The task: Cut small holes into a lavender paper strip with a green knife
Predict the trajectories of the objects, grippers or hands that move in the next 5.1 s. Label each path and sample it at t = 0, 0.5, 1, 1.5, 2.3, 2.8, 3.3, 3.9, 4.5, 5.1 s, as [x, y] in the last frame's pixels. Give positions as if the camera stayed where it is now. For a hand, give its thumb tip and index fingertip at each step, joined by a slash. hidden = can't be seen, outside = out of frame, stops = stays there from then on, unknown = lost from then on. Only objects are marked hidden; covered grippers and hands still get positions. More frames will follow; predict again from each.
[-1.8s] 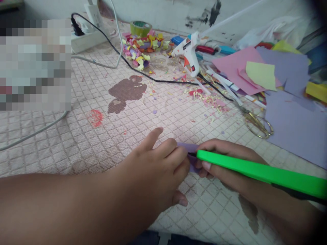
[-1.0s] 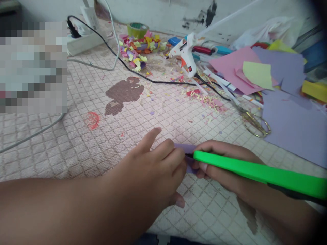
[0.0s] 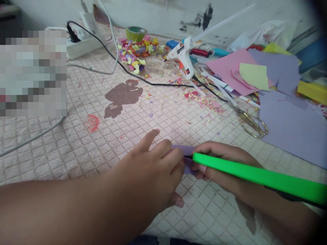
green utility knife: [259, 176] [253, 173] [252, 173] [259, 172] [255, 172] [253, 172] [253, 173] [251, 171] [252, 172] [263, 164]
lavender paper strip with holes: [186, 156] [188, 156] [187, 156] [190, 152] [182, 146] [182, 146] [182, 146] [183, 146] [182, 146] [183, 152]
left hand: [182, 201]/[179, 169] [183, 199]/[179, 167] [183, 198]/[179, 167] [175, 176]/[178, 165] [174, 177]/[175, 172] [175, 175]/[176, 169] [171, 178]/[175, 170] [171, 175]/[175, 168] [171, 174]/[176, 169] [175, 162]/[183, 140]
right hand: [196, 165]/[192, 164] [198, 164]/[194, 166] [195, 163]/[191, 165] [205, 162]/[201, 160] [192, 162]/[187, 159] [193, 163]/[190, 162] [191, 163]/[186, 160] [194, 163]/[188, 161] [192, 163]/[187, 161] [202, 155]/[201, 157]

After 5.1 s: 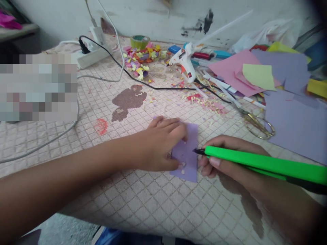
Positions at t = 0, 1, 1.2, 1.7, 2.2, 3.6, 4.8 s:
green utility knife: [265, 164] [266, 172] [270, 173] [268, 177] [267, 180] [263, 183] [313, 164]
left hand: [179, 163]/[187, 141] [181, 164]/[200, 127] [178, 166]/[193, 130] [179, 168]/[192, 125] [180, 149]/[202, 113] [180, 139]/[184, 135] [207, 162]/[197, 154]
right hand: [205, 156]/[204, 157] [194, 164]/[193, 162] [195, 161]/[195, 160] [195, 165]/[193, 161] [197, 168]/[190, 164] [196, 169]/[191, 167] [237, 160]/[219, 143]

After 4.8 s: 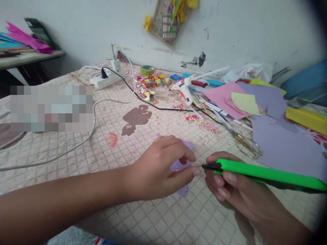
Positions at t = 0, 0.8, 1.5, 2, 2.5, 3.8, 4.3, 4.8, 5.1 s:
green utility knife: [267, 176] [266, 183] [267, 177] [249, 186] [245, 183] [248, 178] [262, 162] [267, 161] [269, 170]
lavender paper strip with holes: [182, 165] [182, 165] [179, 169] [179, 167] [179, 168] [179, 168] [178, 167] [182, 169] [184, 172]
left hand: [201, 174]/[193, 167] [193, 167]/[194, 170] [180, 152]/[181, 155] [176, 155]/[175, 151] [175, 155]/[174, 151] [176, 155]/[175, 150] [174, 154]/[175, 151] [178, 157]/[180, 150] [196, 170]/[192, 161]
right hand: [222, 172]/[210, 159] [218, 177]/[207, 161] [208, 169]/[206, 166] [189, 178]/[189, 179] [188, 177]/[188, 181] [190, 175]/[191, 178] [207, 159]/[210, 165] [215, 155]/[216, 157] [212, 164]/[209, 164]

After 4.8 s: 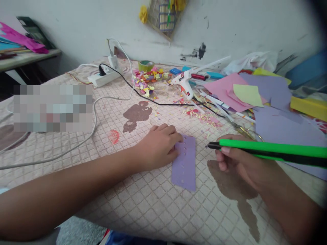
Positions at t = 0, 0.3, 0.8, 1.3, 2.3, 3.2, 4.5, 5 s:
green utility knife: [270, 151] [271, 160] [269, 159] [240, 177] [237, 153] [260, 154] [243, 154] [243, 152]
left hand: [179, 151]/[181, 145] [198, 163]/[194, 154] [178, 149]/[180, 151] [169, 147]/[176, 149] [175, 157]/[179, 152] [170, 122]/[160, 132] [176, 171]/[189, 150] [176, 172]/[189, 150]
right hand: [217, 147]/[218, 150] [214, 156]/[211, 156] [211, 157]/[209, 156] [179, 170]/[178, 168] [193, 154]/[191, 152] [206, 148]/[208, 145] [190, 162]/[188, 158] [189, 160]/[188, 157]

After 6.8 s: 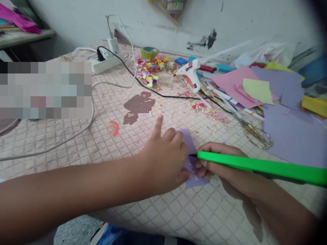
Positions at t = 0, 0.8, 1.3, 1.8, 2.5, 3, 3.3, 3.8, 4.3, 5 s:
green utility knife: [260, 167] [266, 168] [268, 156] [263, 148] [263, 149] [261, 167] [259, 167] [263, 172] [261, 173] [258, 175]
lavender paper strip with holes: [192, 158] [190, 155] [190, 157] [190, 157] [190, 156] [191, 156] [191, 156] [191, 153] [190, 153] [191, 166]
left hand: [192, 174]/[180, 150] [183, 180]/[184, 163] [187, 186]/[185, 172] [188, 189]/[186, 176] [187, 188]/[185, 175] [197, 209]/[187, 173] [198, 210]/[185, 173] [207, 225]/[187, 175] [202, 214]/[186, 177] [204, 214]/[189, 175]
right hand: [197, 162]/[199, 162] [197, 161]/[198, 165] [197, 159]/[197, 160] [197, 157]/[197, 156] [199, 156]/[198, 155] [197, 161]/[199, 164] stops

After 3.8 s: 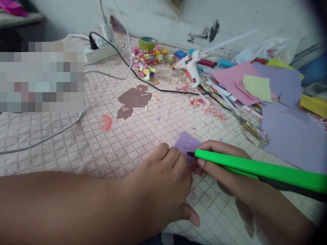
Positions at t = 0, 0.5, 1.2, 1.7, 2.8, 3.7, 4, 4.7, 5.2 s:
green utility knife: [260, 170] [257, 171] [254, 173] [256, 175] [254, 175] [252, 174] [252, 175] [254, 175] [254, 176]
lavender paper strip with holes: [187, 150] [186, 150] [186, 163] [186, 164] [184, 163] [187, 166] stops
left hand: [199, 222]/[182, 172] [195, 212]/[181, 174] [198, 212]/[184, 172] [196, 212]/[183, 172] [187, 199]/[184, 168] [192, 219]/[184, 165] [195, 215]/[183, 167] [190, 213]/[183, 166] [191, 212]/[181, 167]

